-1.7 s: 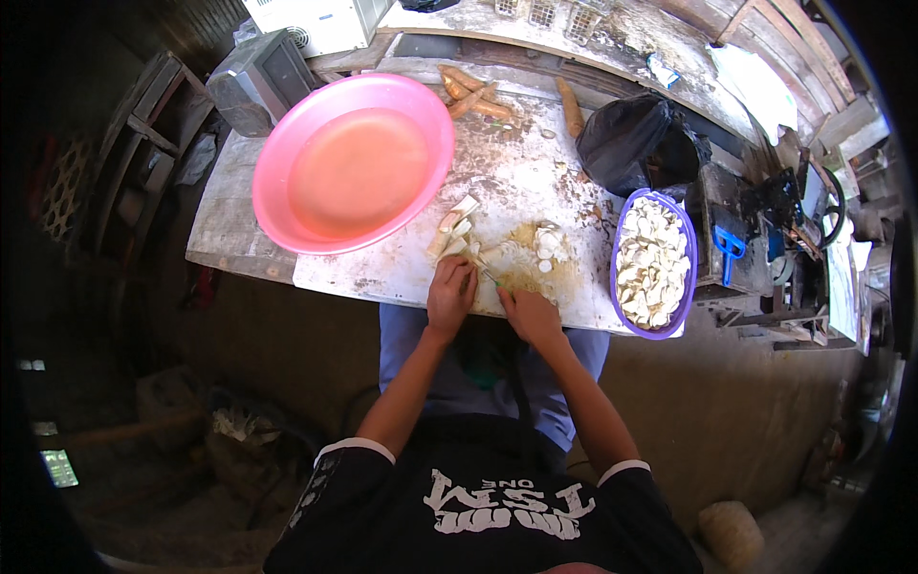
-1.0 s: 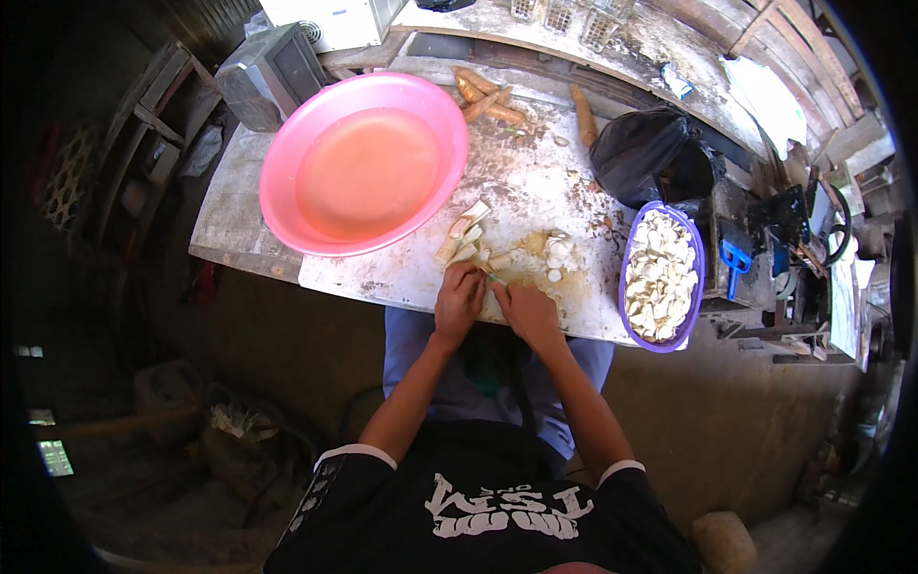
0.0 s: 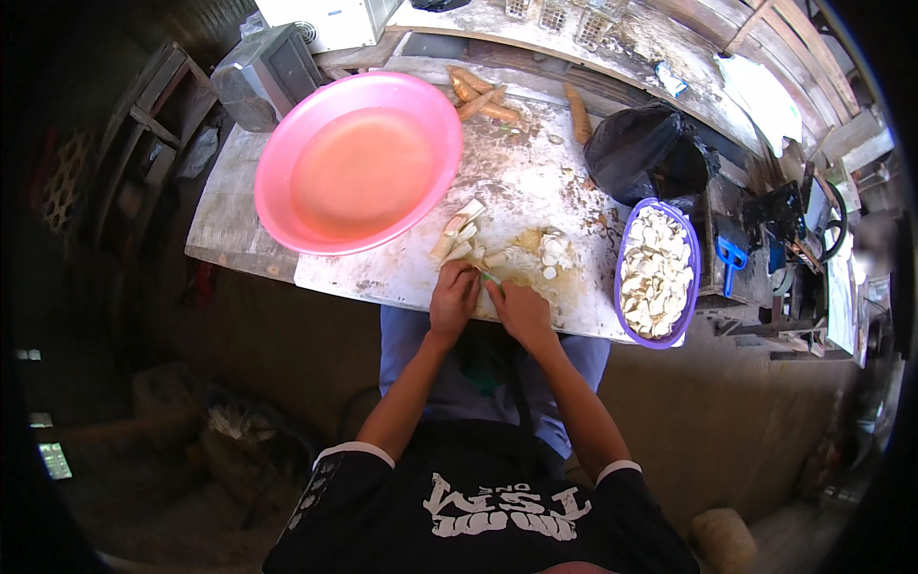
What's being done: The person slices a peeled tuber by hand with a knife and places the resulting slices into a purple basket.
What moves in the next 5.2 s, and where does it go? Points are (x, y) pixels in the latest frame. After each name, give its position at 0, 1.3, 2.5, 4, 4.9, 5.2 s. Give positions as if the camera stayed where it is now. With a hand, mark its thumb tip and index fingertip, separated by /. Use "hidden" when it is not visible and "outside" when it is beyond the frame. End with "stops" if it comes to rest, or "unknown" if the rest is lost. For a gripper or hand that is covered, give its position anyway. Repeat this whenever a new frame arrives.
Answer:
green-handled knife: (489, 277) (491, 275) (543, 267) hidden (483, 264) (483, 264)
handful of white tuber slices: hidden hidden (483, 269) (524, 265) (550, 240) (548, 243)
left hand: (478, 284)/(475, 278) (477, 283)/(474, 277) (482, 281)/(476, 269) (527, 272)/(526, 251) (552, 255)/(557, 240) (557, 258)/(559, 247)
right hand: (488, 289)/(505, 306) (489, 286)/(507, 302) (535, 289)/(548, 288) (514, 280)/(533, 251) (558, 256)/(563, 247) (558, 262)/(572, 248)

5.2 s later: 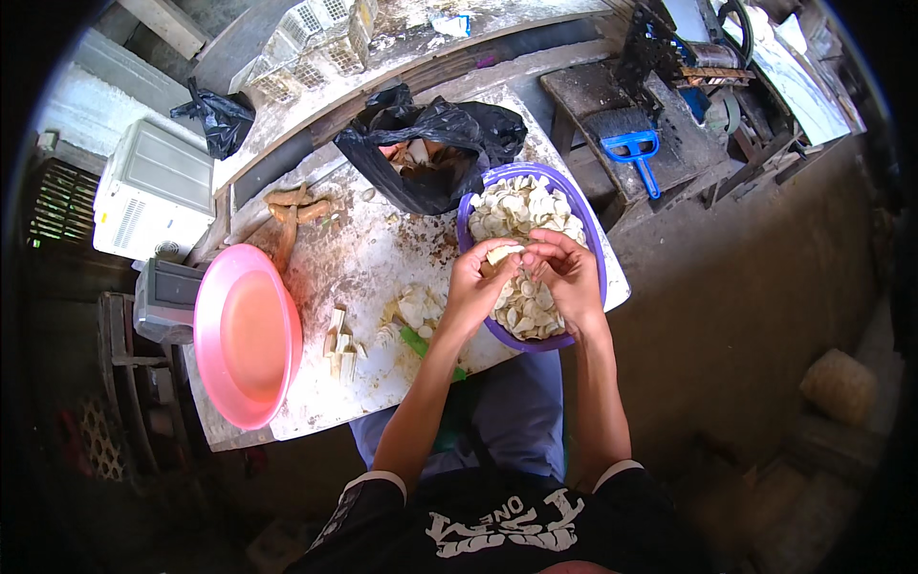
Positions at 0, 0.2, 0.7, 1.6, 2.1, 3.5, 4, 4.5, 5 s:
handful of white tuber slices: (506, 254) (508, 259) (512, 256) (514, 260) (508, 265) (511, 285) (521, 273) stops
left hand: (522, 263)/(520, 250) (519, 264)/(516, 252) (522, 259)/(520, 248) (521, 259)/(522, 254) (523, 264)/(523, 256) (517, 263)/(502, 230) (517, 262)/(521, 249) (517, 258)/(530, 262) (523, 269)/(531, 267)
right hand: (527, 264)/(531, 242) (532, 262)/(537, 240) (549, 253)/(558, 238) (536, 260)/(535, 262) (556, 261)/(558, 254) (522, 280)/(521, 273) (548, 262)/(554, 251) (522, 283)/(523, 263) (533, 272)/(529, 260)

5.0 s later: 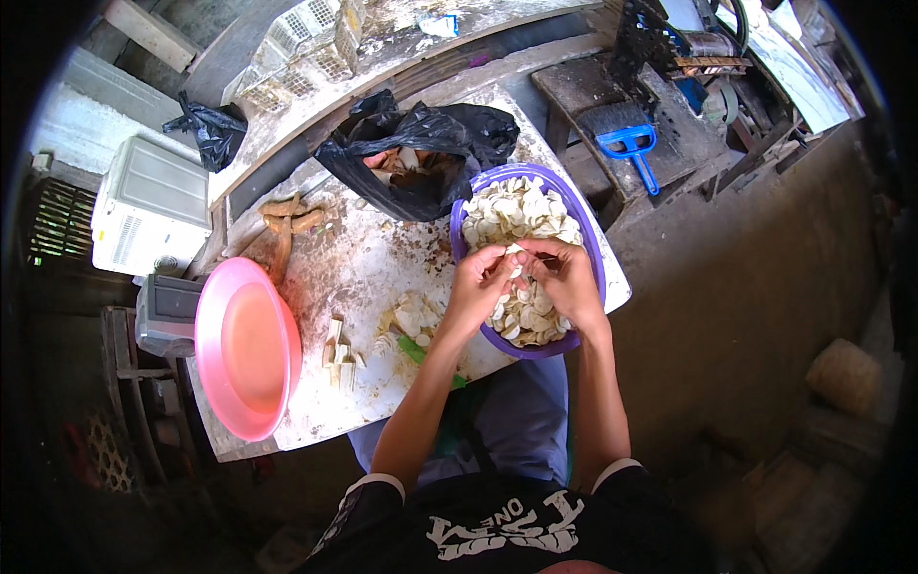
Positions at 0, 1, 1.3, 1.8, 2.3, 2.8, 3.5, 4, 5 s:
handful of white tuber slices: (515, 260) (533, 249) (527, 243) (536, 244) (523, 237) (530, 241) hidden hidden hidden
left hand: (516, 260)/(523, 258) (519, 265)/(510, 234) (518, 253)/(517, 229) (531, 257)/(532, 247) (518, 244)/(518, 234) (522, 246)/(522, 239) (516, 244)/(509, 228) (526, 259)/(526, 250) (512, 273)/(505, 266)
right hand: (525, 263)/(521, 251) (535, 258)/(537, 242) (535, 254)/(537, 230) (543, 254)/(547, 237) (539, 248)/(541, 237) (538, 248)/(538, 242) (561, 249)/(563, 235) (545, 265)/(551, 248) (577, 240)/(582, 229)

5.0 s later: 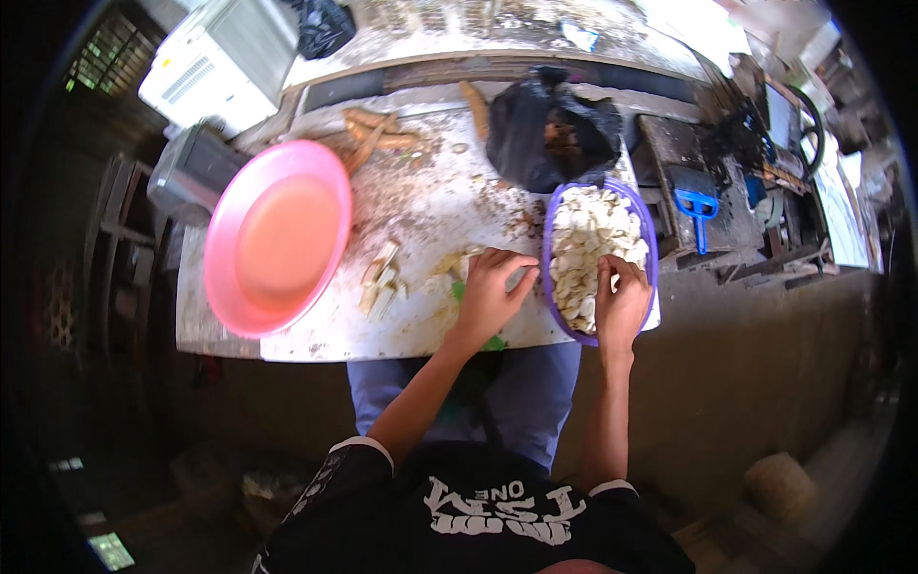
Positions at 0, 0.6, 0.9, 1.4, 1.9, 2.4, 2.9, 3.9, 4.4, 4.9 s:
green-handled knife: (460, 294) (460, 294) (460, 294) (460, 294) (460, 294) (460, 294) (460, 294) (460, 294) (460, 294) (527, 263)
small bunch of white tuber slices: hidden (514, 275) (514, 273) (535, 257) (560, 285) (548, 270) (563, 266) hidden hidden hidden
left hand: (536, 278)/(532, 269) (490, 298)/(491, 276) (495, 295)/(500, 278) (504, 281)/(503, 274) (543, 291)/(558, 274) (544, 275)/(540, 262) (561, 278)/(564, 261) (571, 271)/(569, 249) (491, 285)/(486, 265) (509, 288)/(501, 263)
right hand: (602, 272)/(610, 265) (513, 281)/(515, 260) (520, 284)/(516, 273) (536, 268)/(537, 258) (576, 304)/(579, 288) (578, 284)/(582, 279) (566, 290)/(575, 278) (593, 293)/(602, 279) (531, 303)/(537, 286) (552, 278)/(559, 253)

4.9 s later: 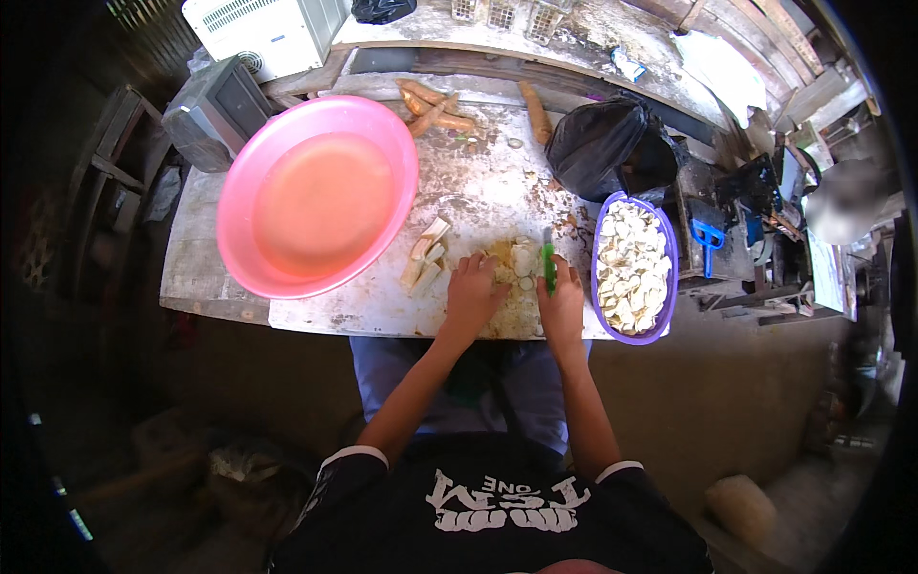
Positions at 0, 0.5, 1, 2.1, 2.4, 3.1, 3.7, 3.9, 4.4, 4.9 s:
handful of white tuber slices: (524, 260) (521, 253) (531, 252) (566, 267) (573, 269) hidden hidden hidden hidden hidden
left hand: (499, 289)/(495, 263) (499, 285)/(500, 274) (494, 267)/(490, 259) (552, 264)/(546, 270) (566, 276)/(569, 271) (538, 281)/(549, 256) (551, 276)/(560, 255) (540, 281)/(547, 267) (462, 306)/(455, 262) (491, 278)/(491, 272)
right hand: (544, 285)/(554, 262) (517, 277)/(518, 252) (532, 261)/(532, 247) (563, 283)/(566, 271) (575, 275)/(570, 273) (565, 279)/(571, 260) (560, 308)/(567, 287) (582, 283)/(590, 266) (497, 294)/(496, 250) (515, 277)/(511, 265)

